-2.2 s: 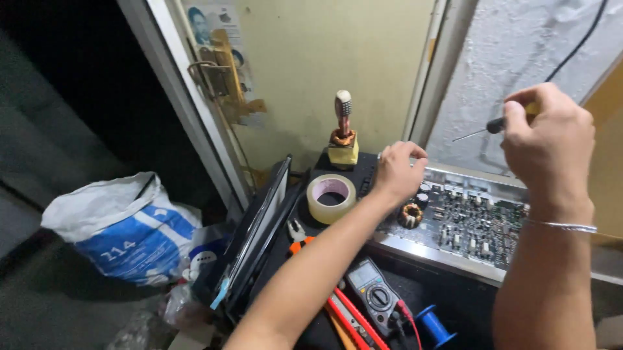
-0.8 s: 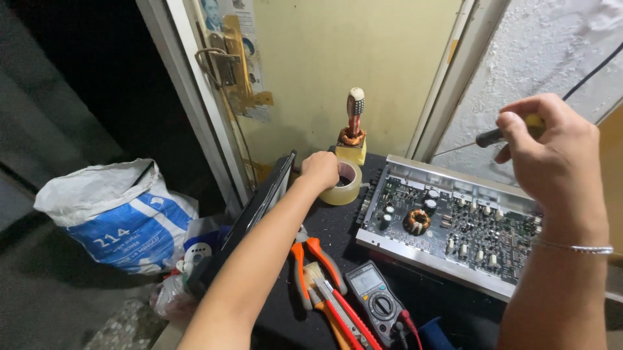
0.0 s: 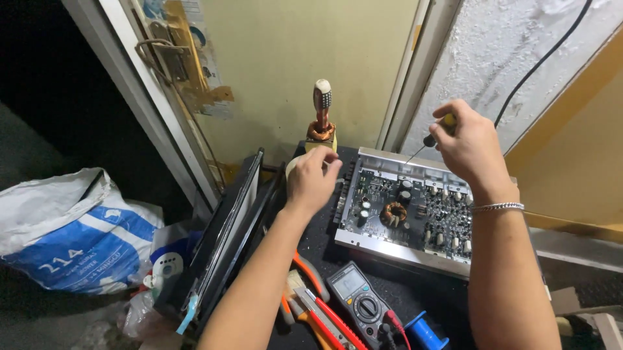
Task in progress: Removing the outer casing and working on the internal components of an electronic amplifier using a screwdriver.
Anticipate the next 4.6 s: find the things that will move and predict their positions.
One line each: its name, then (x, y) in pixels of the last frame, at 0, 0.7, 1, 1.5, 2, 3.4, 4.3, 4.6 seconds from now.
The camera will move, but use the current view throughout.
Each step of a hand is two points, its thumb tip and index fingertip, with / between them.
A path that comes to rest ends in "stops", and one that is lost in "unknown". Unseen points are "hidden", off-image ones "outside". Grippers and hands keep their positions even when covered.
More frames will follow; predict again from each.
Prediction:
yellow and black screwdriver: (433, 137) (434, 143) (434, 143) (404, 144) (400, 144) (395, 144) (390, 137) (397, 140)
left hand: (341, 165)/(337, 161) (366, 199)/(361, 176) (366, 197)/(361, 178) (367, 200)/(361, 180) (366, 200)/(361, 179) (366, 201)/(360, 181) stops
right hand: (433, 127)/(436, 116) (434, 129)/(436, 119) (436, 128)/(437, 119) (405, 135)/(406, 125) (401, 136)/(402, 125) (387, 118)/(405, 126) (381, 120)/(391, 123) (383, 125)/(402, 123)

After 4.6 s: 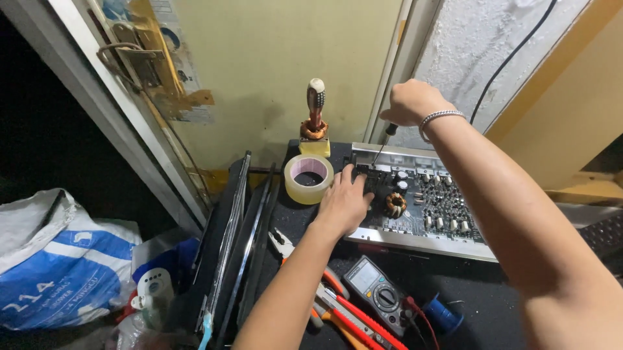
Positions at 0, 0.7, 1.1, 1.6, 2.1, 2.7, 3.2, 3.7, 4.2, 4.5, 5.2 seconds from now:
yellow and black screwdriver: (391, 129) (379, 133) (391, 131) (377, 154) (393, 112) (391, 115) (401, 116) (406, 116) (408, 113) (423, 139) (363, 139)
left hand: (372, 195)/(362, 177) (369, 196)/(360, 180) (370, 199)/(360, 181) (369, 199)/(359, 180) (370, 200)/(360, 180) (372, 199)/(361, 180) (373, 198)/(362, 178) (373, 197)/(362, 177) (373, 195)/(362, 176) (373, 195)/(357, 165) (372, 193)/(361, 179)
right hand: (378, 116)/(395, 113) (369, 124)/(377, 124) (387, 117)/(395, 116) (378, 128)/(382, 131) (373, 137)/(377, 137) (362, 139)/(366, 138) (370, 141)/(376, 146) (371, 140)/(376, 147) (377, 140)/(379, 148) (379, 149)/(381, 152) (345, 145)/(351, 147)

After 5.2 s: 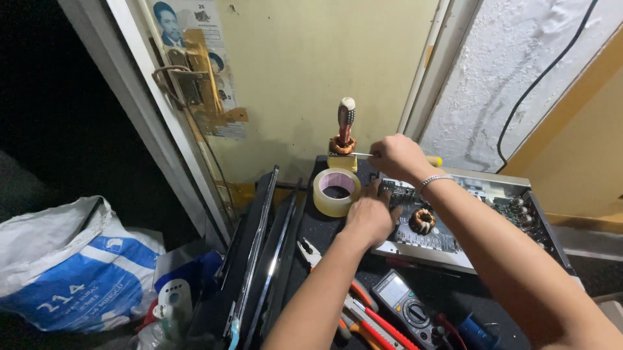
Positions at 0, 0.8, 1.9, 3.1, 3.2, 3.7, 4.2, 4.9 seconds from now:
yellow and black screwdriver: (389, 157) (486, 228) (489, 298) hidden hidden (423, 139) (385, 112) (377, 112)
small red screwdriver: hidden hidden hidden (427, 274) (435, 244) (415, 84) (369, 118) (358, 140)
left hand: (399, 209)/(387, 195) (384, 210)/(379, 173) (386, 206)/(385, 178) (385, 206)/(388, 184) (385, 206)/(387, 183) (384, 212)/(388, 188) stops
right hand: (372, 162)/(377, 165) (475, 181)/(448, 202) (441, 290)/(440, 287) (446, 284)/(454, 282) (453, 258)/(465, 258) (409, 107)/(414, 85) (366, 125)/(365, 118) (366, 138)/(369, 131)

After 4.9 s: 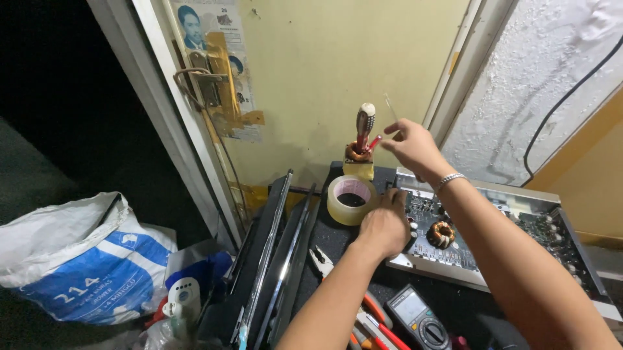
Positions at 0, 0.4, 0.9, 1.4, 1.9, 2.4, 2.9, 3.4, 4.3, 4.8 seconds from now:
yellow and black screwdriver: (395, 117) (466, 138) (455, 152) (432, 155) (420, 157) (399, 153) (416, 157) (404, 154) (400, 173) (412, 130)
left hand: (402, 221)/(402, 197) (394, 220)/(399, 188) (396, 220)/(395, 185) (396, 221)/(397, 187) (396, 222)/(394, 188) (395, 224)/(393, 200) (392, 224)/(394, 200) stops
right hand: (383, 143)/(386, 136) (453, 156)/(466, 149) (454, 158)/(459, 146) (440, 144)/(438, 133) (423, 147)/(423, 136) (396, 134)/(399, 134) (416, 147)/(414, 140) (393, 131)/(400, 127) (402, 155)/(402, 154) (405, 155)/(407, 159)

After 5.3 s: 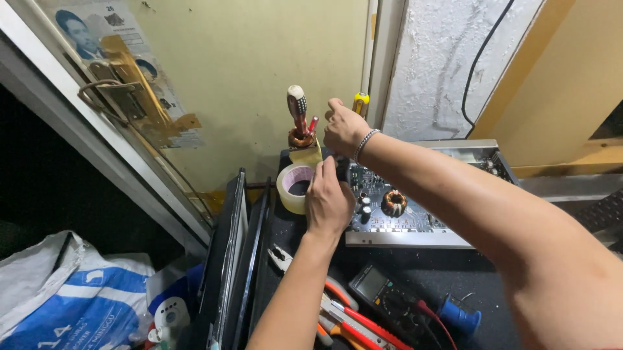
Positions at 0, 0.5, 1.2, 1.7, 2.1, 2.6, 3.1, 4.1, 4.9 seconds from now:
yellow and black screwdriver: (359, 110) (360, 109) (398, 120) (399, 123) (403, 119) (402, 126) (401, 126) (406, 133) (373, 149)
left hand: (336, 186)/(335, 160) (327, 181)/(338, 161) (327, 181)/(338, 162) (327, 181)/(338, 163) (328, 179)/(339, 162) (328, 179)/(339, 162) (327, 179)/(338, 162) (328, 178)/(337, 162) (339, 178)/(354, 164)
right hand: (339, 136)/(346, 139) (340, 137)/(348, 141) (366, 136)/(371, 144) (368, 141)/(372, 146) (372, 140)/(374, 144) (371, 146)/(372, 147) (369, 145)/(373, 148) (373, 148)/(376, 150) (366, 157)/(372, 156)

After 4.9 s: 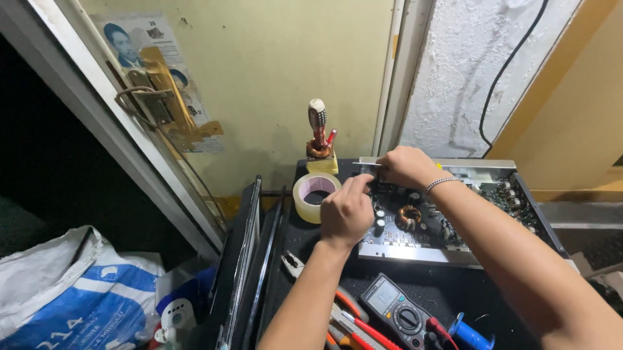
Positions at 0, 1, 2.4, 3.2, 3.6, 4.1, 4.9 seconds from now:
yellow and black screwdriver: (389, 165) (395, 153) (388, 170) (405, 146) (397, 151) (379, 138) (379, 135)
left hand: (356, 193)/(371, 180) (374, 212)/(379, 217) (336, 163)/(348, 176) (367, 195)/(356, 190) (366, 195)/(355, 190) (371, 199)/(353, 197) (369, 200)/(352, 196)
right hand: (383, 174)/(389, 173) (389, 152)/(388, 150) (383, 181)/(379, 164) (403, 133)/(414, 130) (397, 139)/(406, 135) (363, 113)/(384, 122) (366, 121)/(380, 126)

